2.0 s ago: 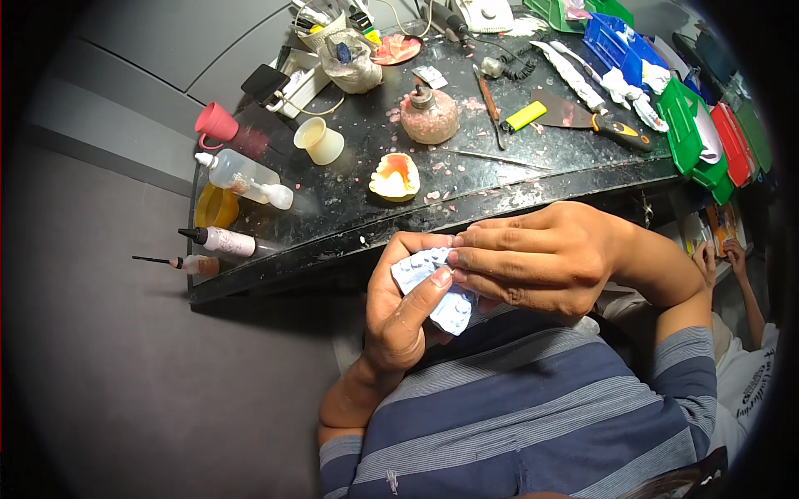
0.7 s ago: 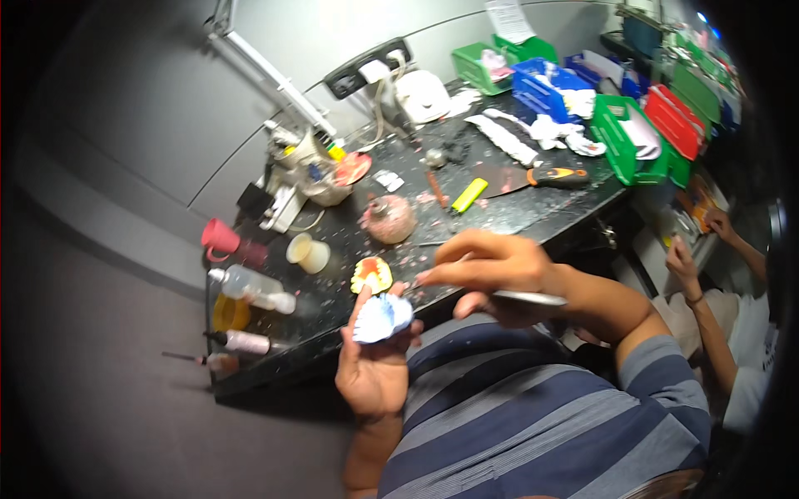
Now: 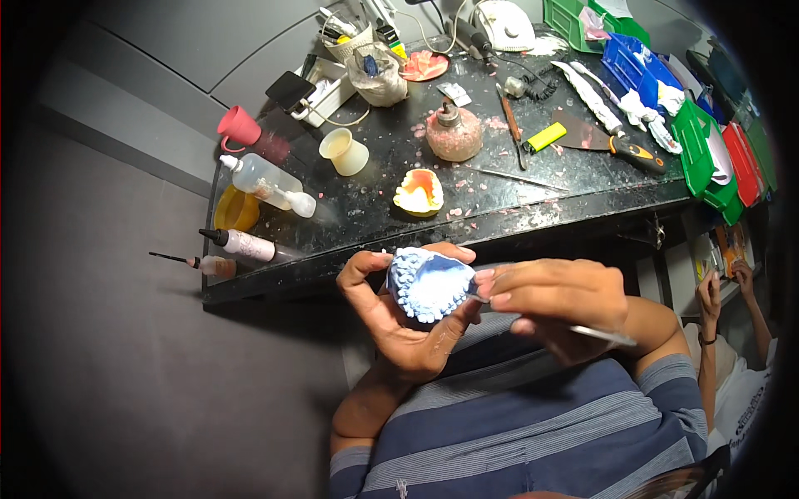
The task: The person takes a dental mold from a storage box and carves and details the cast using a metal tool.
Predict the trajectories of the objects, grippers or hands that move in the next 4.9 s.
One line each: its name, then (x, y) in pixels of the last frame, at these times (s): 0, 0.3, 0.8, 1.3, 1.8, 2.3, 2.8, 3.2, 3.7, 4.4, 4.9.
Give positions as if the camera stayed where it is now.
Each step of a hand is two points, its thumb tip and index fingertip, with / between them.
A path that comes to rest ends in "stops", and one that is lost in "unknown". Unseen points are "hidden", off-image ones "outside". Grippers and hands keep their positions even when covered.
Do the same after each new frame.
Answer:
metal carving tool: (562, 324) (547, 339) (544, 333) (548, 326) (549, 321) (546, 316) (538, 313) (531, 317) (536, 311) (527, 315) (534, 315)
left hand: (471, 299)/(390, 244) (485, 319)/(392, 232) (470, 309)/(392, 246) (477, 298)/(403, 254) (480, 297)/(411, 255) (476, 288)/(408, 234) (474, 287)/(406, 234) (469, 284)/(409, 234) (475, 292)/(401, 234) (466, 284)/(403, 239) (472, 295)/(400, 244)
right hand: (512, 318)/(500, 297) (500, 329)/(489, 303) (502, 324)/(486, 301) (494, 325)/(484, 298) (493, 319)/(483, 294) (487, 307)/(479, 287) (482, 304)/(476, 286) stops

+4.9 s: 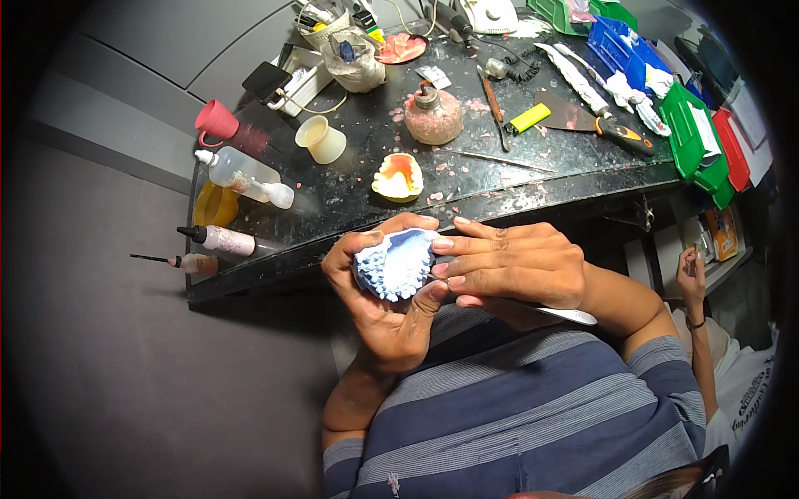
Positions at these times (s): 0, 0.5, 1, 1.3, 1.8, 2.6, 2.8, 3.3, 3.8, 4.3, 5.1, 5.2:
light blue dental cast: (396, 264) (393, 264) (398, 261) (400, 262) (402, 268) (399, 298) (393, 280) (382, 272) (383, 263) (371, 258) (382, 274) (381, 272)
metal carving tool: (519, 302) (516, 304) (515, 308) (519, 302) (516, 306) (571, 296) (532, 320) (510, 336) (508, 334) (564, 225) (598, 110) (597, 110)
left hand: (453, 282)/(375, 232) (451, 282)/(375, 231) (453, 275)/(377, 222) (456, 282)/(385, 234) (455, 284)/(383, 240) (475, 328)/(372, 272) (462, 315)/(352, 247) (445, 303)/(325, 241) (445, 303)/(322, 243) (431, 290)/(320, 227) (296, 256)/(384, 214) (297, 254)/(384, 213)
right hand: (459, 293)/(453, 277) (461, 292)/(451, 276) (466, 288)/(457, 273) (464, 291)/(459, 277) (460, 290)/(456, 276) (522, 311)/(523, 286) (486, 327)/(480, 302) (463, 321)/(456, 300) (464, 304)/(460, 286) (527, 233)/(513, 186) (576, 95)/(561, 81) (573, 96)/(559, 84)

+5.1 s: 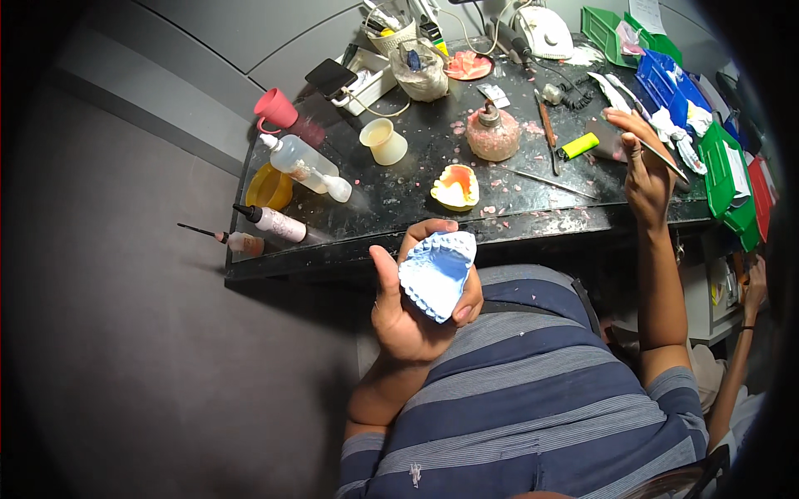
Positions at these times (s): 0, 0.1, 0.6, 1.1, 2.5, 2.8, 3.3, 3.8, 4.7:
light blue dental cast: (437, 273) (435, 271) (452, 249) (455, 250) (458, 260) (461, 263) stops
metal carving tool: (643, 145) (641, 145) (648, 163) (640, 169) (600, 252) (577, 281) (572, 272) (569, 254) (566, 248)
left hand: (358, 245)/(446, 218) (358, 243)/(445, 217) (441, 273)/(448, 206) (498, 281)/(450, 211) (465, 278)/(441, 213) (467, 288)/(439, 219) (468, 283)/(441, 221) (469, 276)/(448, 224) (465, 276)/(446, 225)
right hand: (624, 129)/(612, 114) (621, 130)/(610, 116) (625, 145)/(609, 126) (613, 155)/(598, 142) (555, 254)/(547, 236) (524, 288)/(519, 271) (523, 276)/(515, 265) (526, 262)/(515, 260) (526, 259)/(511, 255)

